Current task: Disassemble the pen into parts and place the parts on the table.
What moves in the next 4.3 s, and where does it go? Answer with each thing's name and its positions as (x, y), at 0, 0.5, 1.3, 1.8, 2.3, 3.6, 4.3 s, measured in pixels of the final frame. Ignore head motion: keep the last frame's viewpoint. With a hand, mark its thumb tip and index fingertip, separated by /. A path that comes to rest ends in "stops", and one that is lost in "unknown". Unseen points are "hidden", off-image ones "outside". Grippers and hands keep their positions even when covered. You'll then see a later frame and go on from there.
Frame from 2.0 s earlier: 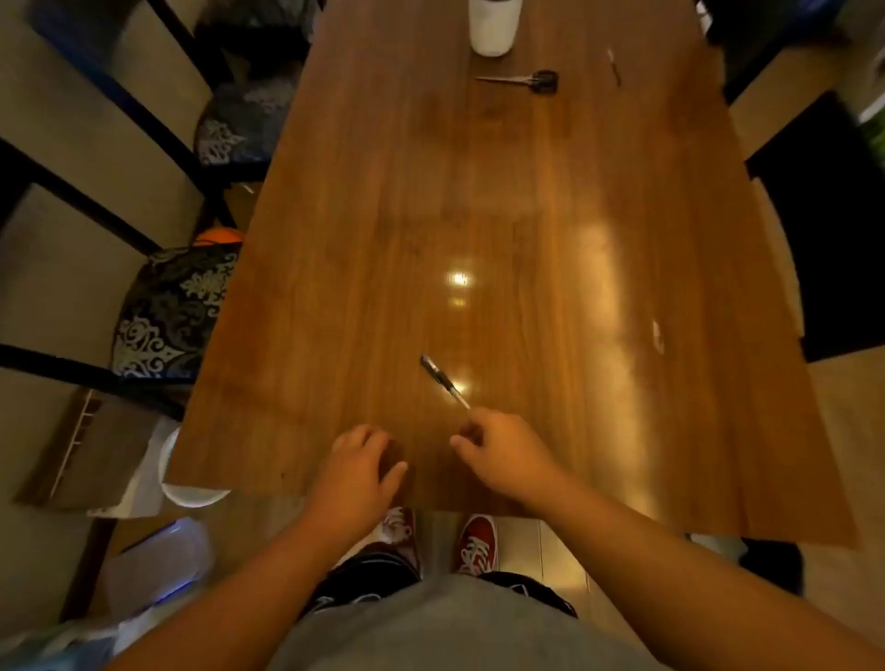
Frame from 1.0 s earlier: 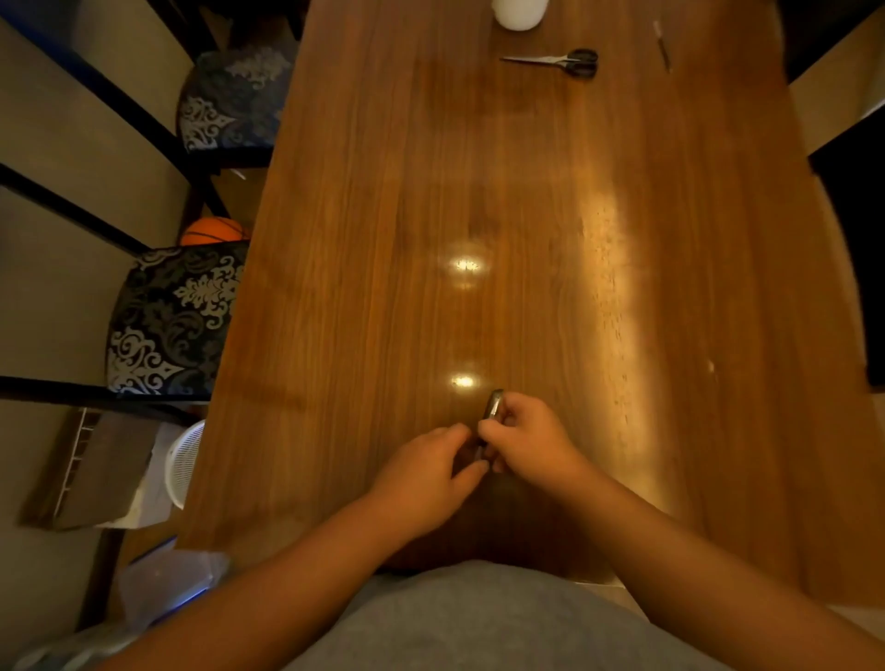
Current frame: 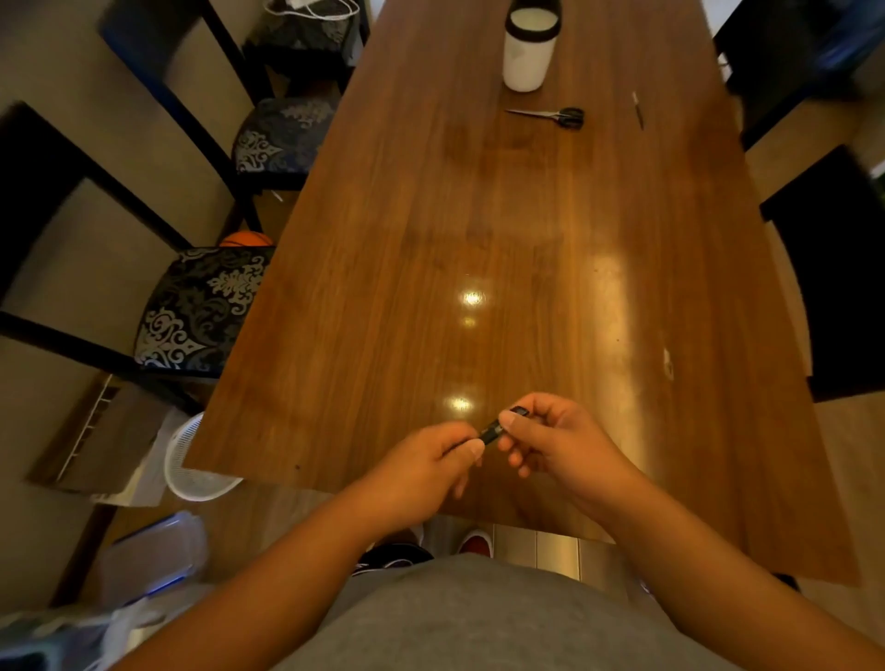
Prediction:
clear pen barrel with black grip: (484, 439) (485, 424) (387, 398) (388, 397) (433, 375) (455, 358) (463, 365)
pen cap with black clip: (507, 421) (508, 413) (522, 395) (514, 401) hidden hidden (523, 416)
small metal pen tip cone: hidden hidden (406, 386) (408, 386) (460, 363) (482, 353) (483, 363)
left hand: (480, 442)/(481, 467) (486, 431)/(485, 452) (386, 406)/(384, 422) (386, 405)/(388, 418) (433, 385)/(429, 392) (453, 374)/(446, 373) (457, 375)/(457, 379)
right hand: (499, 417)/(499, 424) (503, 408)/(506, 419) (524, 398)/(528, 401) (514, 401)/(521, 401) (461, 367)/(456, 369) (484, 336)/(478, 352) (482, 353)/(485, 366)

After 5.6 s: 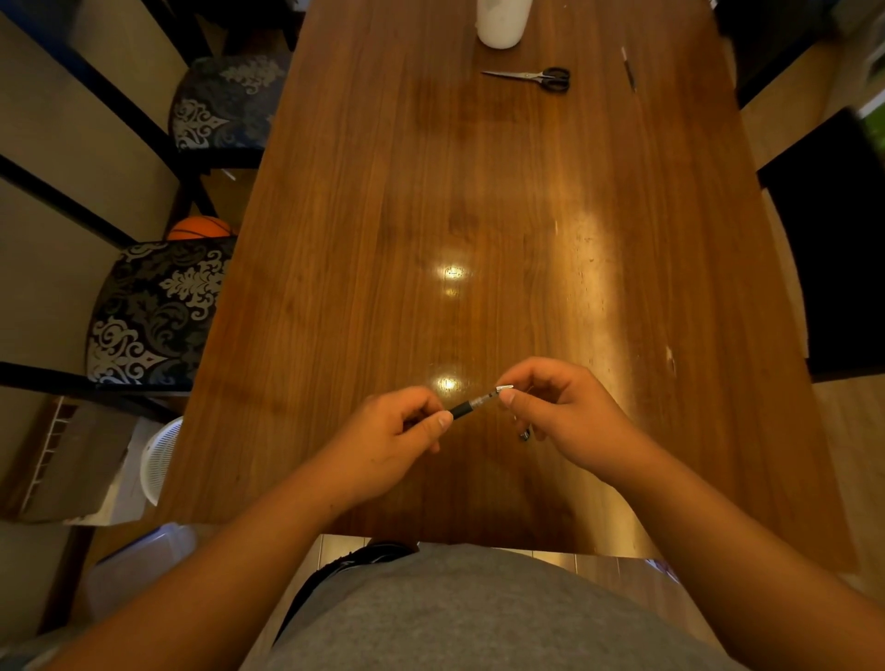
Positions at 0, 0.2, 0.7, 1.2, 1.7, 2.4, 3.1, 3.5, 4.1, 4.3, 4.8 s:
clear pen barrel with black grip: (458, 411) (453, 412) (436, 407) (419, 407) (424, 414) (462, 434) (404, 423) (388, 420) (405, 424) (413, 420) (426, 418)
small metal pen tip cone: (505, 389) (505, 385) (522, 371) hidden hidden hidden hidden hidden hidden hidden (540, 416)
pale empty pen refill: (487, 397) (485, 395) (473, 387) (453, 388) (460, 393) (495, 406) (476, 416) (478, 431) stops
left hand: (447, 416)/(450, 428) (444, 419)/(447, 427) (429, 415)/(431, 420) (411, 414)/(411, 421) (416, 420)/(421, 423) (448, 445)/(457, 446) (394, 438)/(401, 439) (382, 434)/(384, 434) (397, 438)/(397, 439) (408, 430)/(405, 435) (430, 417)/(427, 420)
right hand: (500, 395)/(495, 396) (499, 390)/(494, 391) (518, 374)/(514, 382) (540, 412)/(544, 420) (527, 427)/(539, 425) (484, 403)/(474, 413) (474, 386)/(475, 400) (468, 401)/(478, 420) (468, 403)/(482, 418) (490, 403)/(504, 410) (538, 495)/(575, 437)

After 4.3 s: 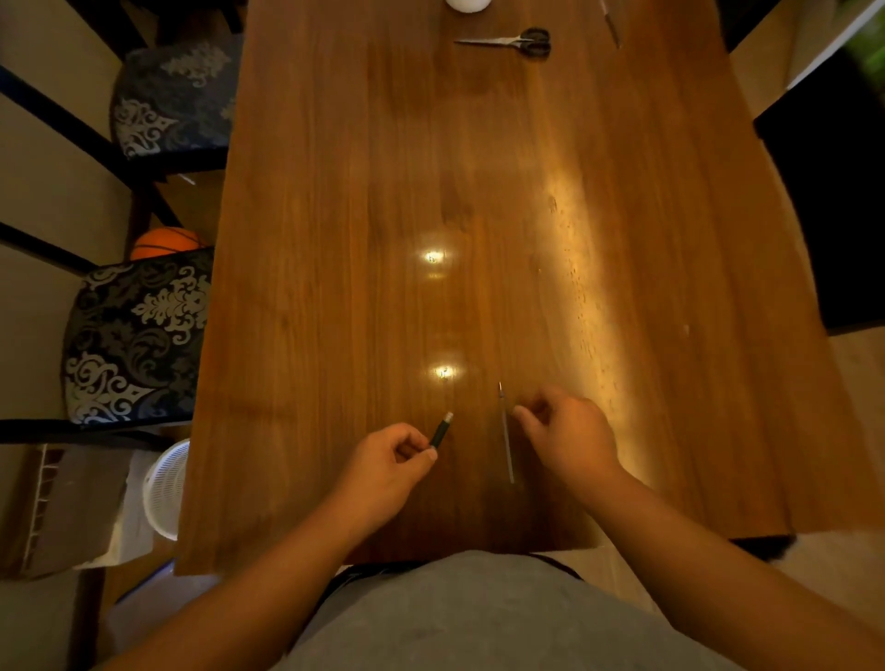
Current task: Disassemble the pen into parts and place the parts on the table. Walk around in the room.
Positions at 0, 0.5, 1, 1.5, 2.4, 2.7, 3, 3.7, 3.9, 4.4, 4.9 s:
clear pen barrel with black grip: (438, 436) (448, 429) (463, 423) (465, 423) (464, 432) stops
left hand: (434, 448)/(433, 455) (452, 428)/(451, 432) (467, 419)/(461, 423) (478, 423)/(452, 433) outside outside outside outside outside outside outside
right hand: (515, 406)/(530, 412) (574, 493)/(604, 428) (574, 493)/(605, 427) (574, 493)/(605, 429) outside outside outside outside outside outside outside

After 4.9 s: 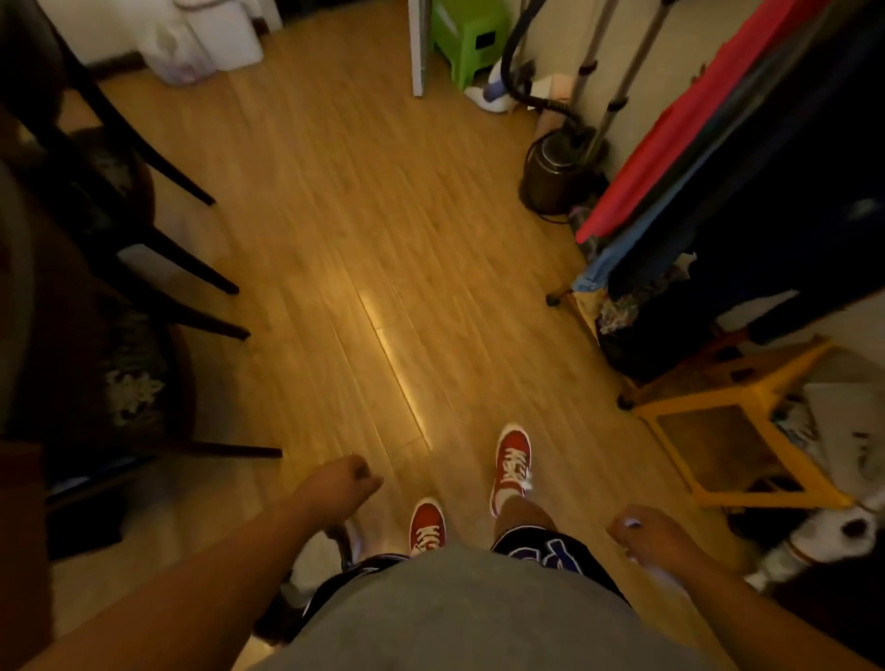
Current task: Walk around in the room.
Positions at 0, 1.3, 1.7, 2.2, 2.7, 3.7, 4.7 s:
left hand: (382, 477)/(373, 484) (269, 211)/(269, 221) (245, 130)/(251, 146) (202, 170)/(210, 176) outside outside outside
right hand: (612, 532)/(625, 547) (424, 138)/(432, 143) (389, 73)/(396, 74) (224, 42)/(225, 33) outside outside outside

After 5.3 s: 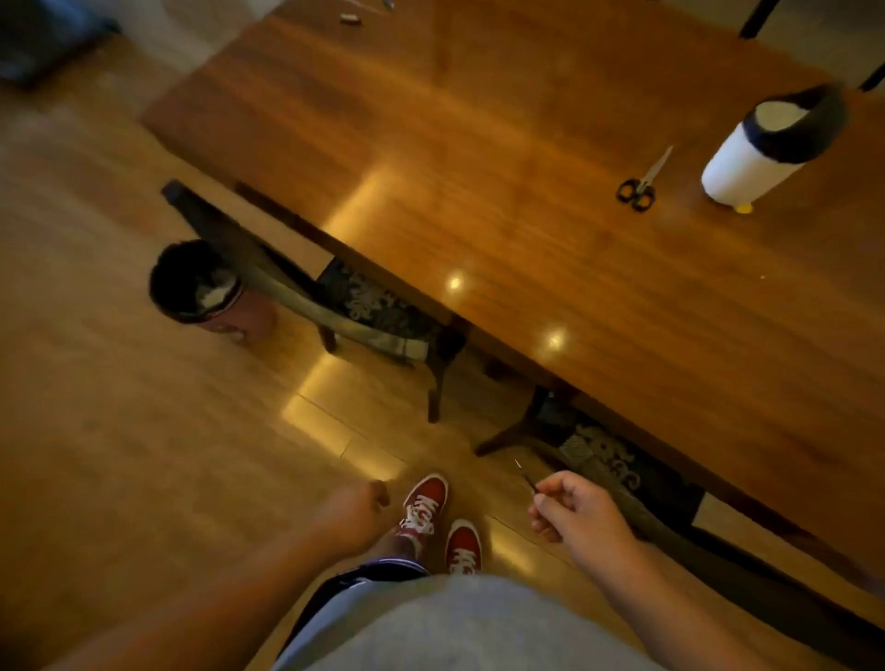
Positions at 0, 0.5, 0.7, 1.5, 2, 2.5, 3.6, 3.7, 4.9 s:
black ink pen refill: (534, 486) (311, 503) (183, 505) (87, 351) outside outside (38, 17) (54, 19) outside
left hand: (402, 507)/(390, 503) outside outside outside outside outside outside outside outside
right hand: (537, 498)/(528, 498) (308, 514)/(299, 514) (181, 515)/(172, 520) (83, 356)/(81, 361) outside outside (31, 19)/(18, 11) (44, 20)/(32, 13) outside

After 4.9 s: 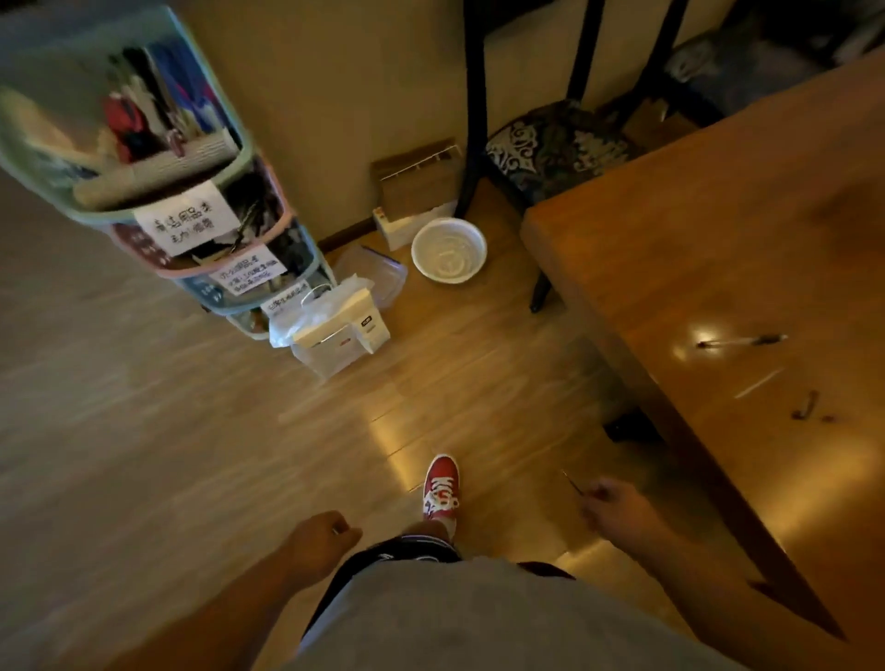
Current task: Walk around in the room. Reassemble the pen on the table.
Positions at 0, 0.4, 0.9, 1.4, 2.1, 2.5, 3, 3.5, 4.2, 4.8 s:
clear pen barrel with black grip: (747, 340) (747, 340) (759, 338) (752, 344) (818, 277) (834, 275) (825, 287) (846, 291) stops
black ink pen refill: (577, 488) (674, 502) (871, 392) outside outside outside outside outside outside outside
left hand: (359, 528)/(348, 544) (499, 362)/(487, 366) (741, 335)/(725, 327) (754, 340)/(740, 333) (804, 269)/(835, 267) (821, 263)/(852, 261) (822, 272)/(835, 274) (834, 273)/(874, 270) (836, 271)/(864, 275) (841, 270)/(865, 276)
right hand: (586, 507)/(584, 514) (673, 517)/(666, 518) (860, 407)/(862, 401) outside outside outside outside outside outside outside

